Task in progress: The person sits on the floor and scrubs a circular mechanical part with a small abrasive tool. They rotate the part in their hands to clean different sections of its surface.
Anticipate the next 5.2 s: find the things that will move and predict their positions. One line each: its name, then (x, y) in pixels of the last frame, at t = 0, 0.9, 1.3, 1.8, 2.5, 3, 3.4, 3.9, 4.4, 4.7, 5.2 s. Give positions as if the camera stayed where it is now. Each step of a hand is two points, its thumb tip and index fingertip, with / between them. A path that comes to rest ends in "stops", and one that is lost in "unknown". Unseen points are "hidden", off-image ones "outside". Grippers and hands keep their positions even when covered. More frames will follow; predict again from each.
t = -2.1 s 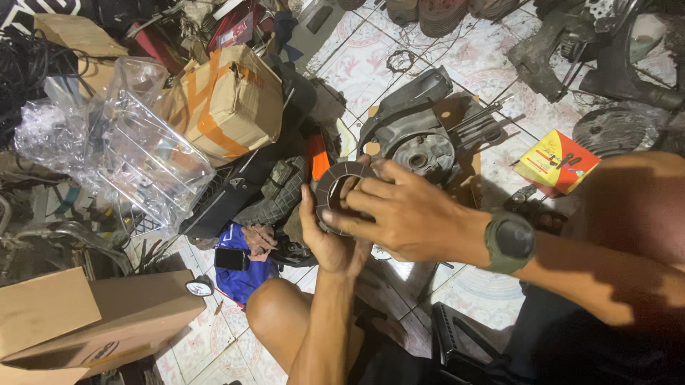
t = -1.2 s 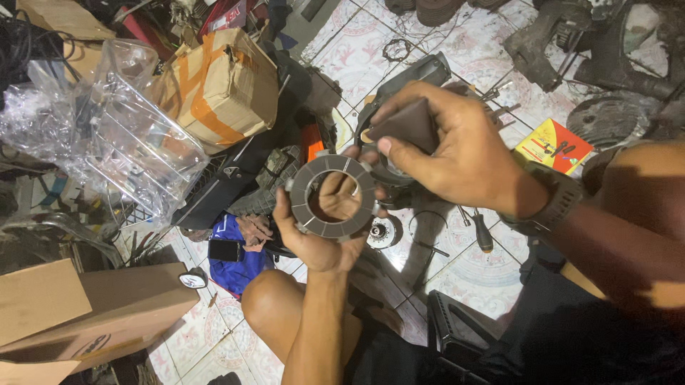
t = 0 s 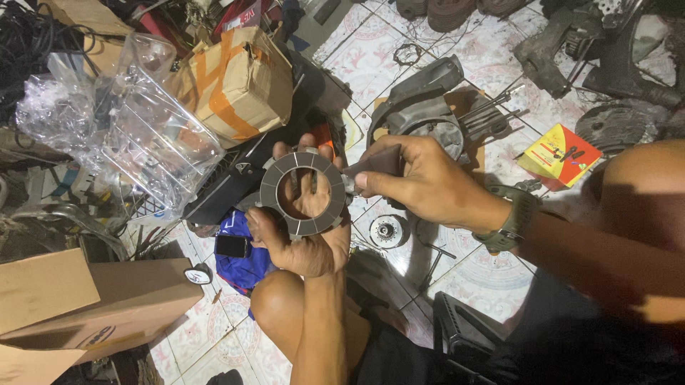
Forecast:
ring-shaped clutch friction plate: (303, 194) (291, 185) (288, 186) (291, 188) (290, 190) (290, 190) (292, 190) (291, 187) (312, 181) (326, 180) (341, 178)
folded dark sandpaper piece: (377, 164) (357, 158) (352, 161) (354, 164) (355, 167) (357, 169) (358, 168) (363, 147) (375, 130) (376, 135) (391, 133)
left hand: (254, 217)/(282, 154) (241, 209)/(263, 154) (239, 211)/(261, 156) (245, 215)/(265, 158) (246, 219)/(265, 161) (245, 221)/(265, 161) (246, 220)/(267, 160) (237, 213)/(264, 156) (302, 195)/(288, 146) (316, 193)/(304, 142) (325, 183)/(318, 146)
right hand: (357, 186)/(355, 177) (339, 170)/(359, 173) (335, 172)/(353, 173) (338, 175)/(351, 177) (338, 177)/(350, 179) (339, 180)/(349, 181) (338, 180)/(346, 177) (341, 154)/(354, 151) (353, 139)/(361, 129) (355, 142)/(354, 137) (373, 142)/(371, 138)

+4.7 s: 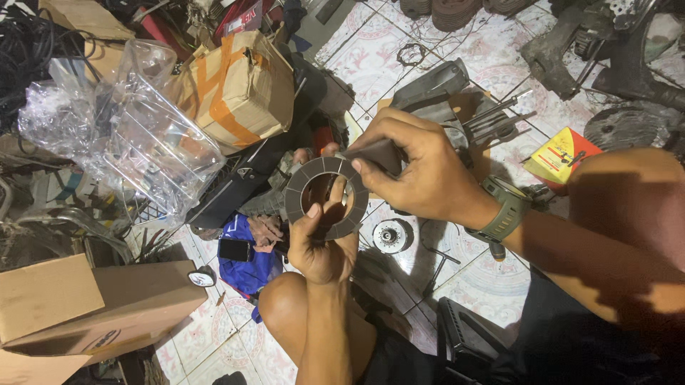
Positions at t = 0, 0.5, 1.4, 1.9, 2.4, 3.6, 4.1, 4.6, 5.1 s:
ring-shaped clutch friction plate: (326, 198) (342, 196) (347, 204) (343, 200) (306, 213) (317, 222) stops
folded dark sandpaper piece: (378, 156) (394, 153) (398, 145) (404, 152) (400, 199) (387, 223) (386, 228) (386, 234) (383, 246)
left hand: (317, 213)/(304, 157) (325, 203)/(318, 160) (321, 217)/(321, 175) (282, 222)/(316, 179) (255, 233)/(274, 165) (275, 229)/(291, 177) stops
right hand: (356, 163)/(355, 158) (375, 162)/(373, 158) (382, 172)/(373, 159) (385, 169)/(389, 162) (377, 208)/(376, 200) (388, 222)/(370, 226) (372, 242)/(371, 232) (398, 235)/(368, 234) (390, 234)/(368, 230)

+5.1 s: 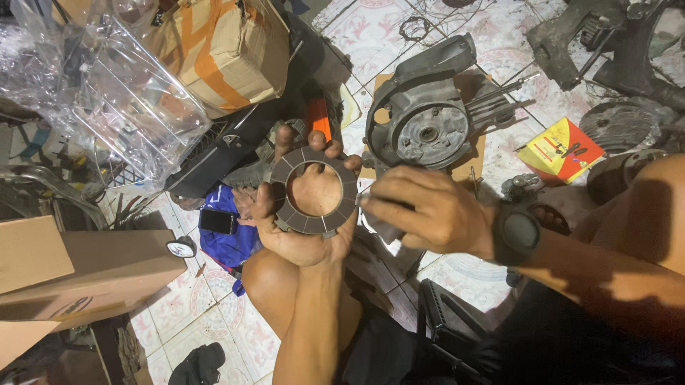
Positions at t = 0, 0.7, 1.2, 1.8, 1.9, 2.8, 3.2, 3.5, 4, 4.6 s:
left hand: (264, 195)/(286, 138) (271, 193)/(295, 138) (273, 195)/(298, 139) (275, 195)/(301, 137) stops
right hand: (391, 210)/(368, 205) (379, 215)/(369, 201) (391, 225)/(369, 212) (381, 215)/(370, 204) (391, 216)/(370, 212) (389, 217)/(374, 211) (384, 216)/(374, 207) (382, 219)/(373, 214) (392, 236)/(375, 216) (397, 221)/(378, 207)

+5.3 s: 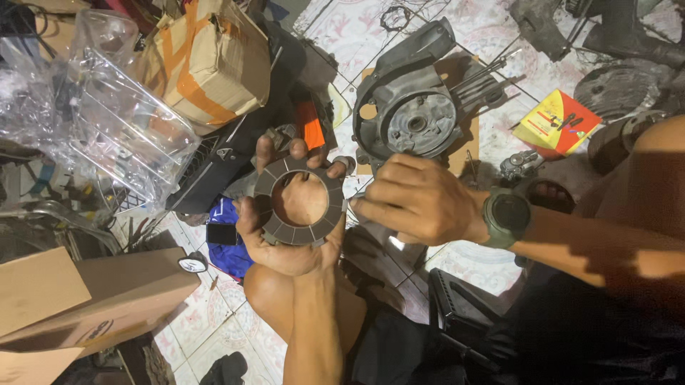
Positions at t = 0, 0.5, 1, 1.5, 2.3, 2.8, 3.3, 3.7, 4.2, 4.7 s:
folded dark sandpaper piece: (375, 222) (377, 225) (376, 225) (375, 230) (374, 231) (375, 222) (378, 209) (382, 209) (391, 185) (400, 151)
left hand: (246, 208)/(267, 147) (251, 211)/(271, 148) (256, 208)/(275, 147) (257, 208)/(279, 144) (261, 208)/(279, 143) (261, 207)/(280, 142) (255, 208)/(276, 142) (246, 209)/(265, 144) (249, 204)/(275, 137) (262, 203)/(313, 125)
right hand: (370, 222)/(358, 209) (374, 225)/(359, 210) (382, 218)/(361, 206) (370, 216)/(360, 210) (371, 221)/(360, 213) (376, 205)/(361, 203) (385, 185)/(366, 187) (367, 215)/(340, 222) (388, 219)/(359, 193) (388, 171)/(374, 153)

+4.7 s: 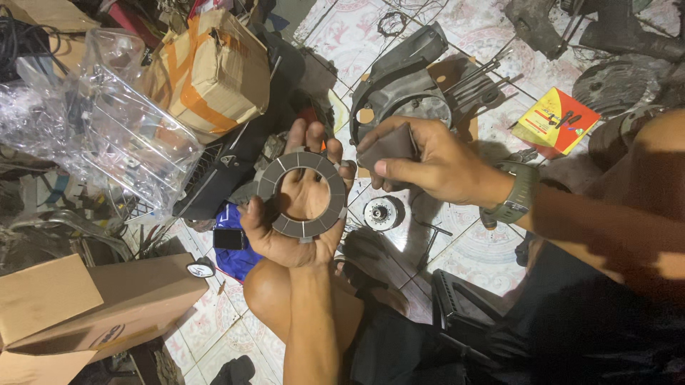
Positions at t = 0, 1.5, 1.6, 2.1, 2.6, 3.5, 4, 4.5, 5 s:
ring-shaped clutch friction plate: (302, 195) (302, 196) (301, 196) (293, 203) (302, 200) (321, 198) (325, 201) (337, 202) (337, 203)
folded dark sandpaper piece: (387, 151) (373, 140) (370, 150) (361, 156) (356, 151) (382, 155) (384, 160) (392, 163) (391, 167)
left hand: (254, 204)/(304, 129) (261, 213)/(291, 143) (261, 213)/(292, 143) (249, 219)/(284, 148) (258, 213)/(295, 147) (280, 210)/(323, 148) (288, 212)/(323, 148) (309, 215)/(341, 161) (302, 215)/(334, 158)
right hand: (376, 170)/(363, 153) (352, 155)/(350, 144) (348, 162)/(344, 155) (354, 161)/(341, 150) (381, 166)/(364, 149) (371, 179)/(364, 142) (368, 181)/(366, 158) (378, 182)/(380, 169) (381, 185)/(381, 175)

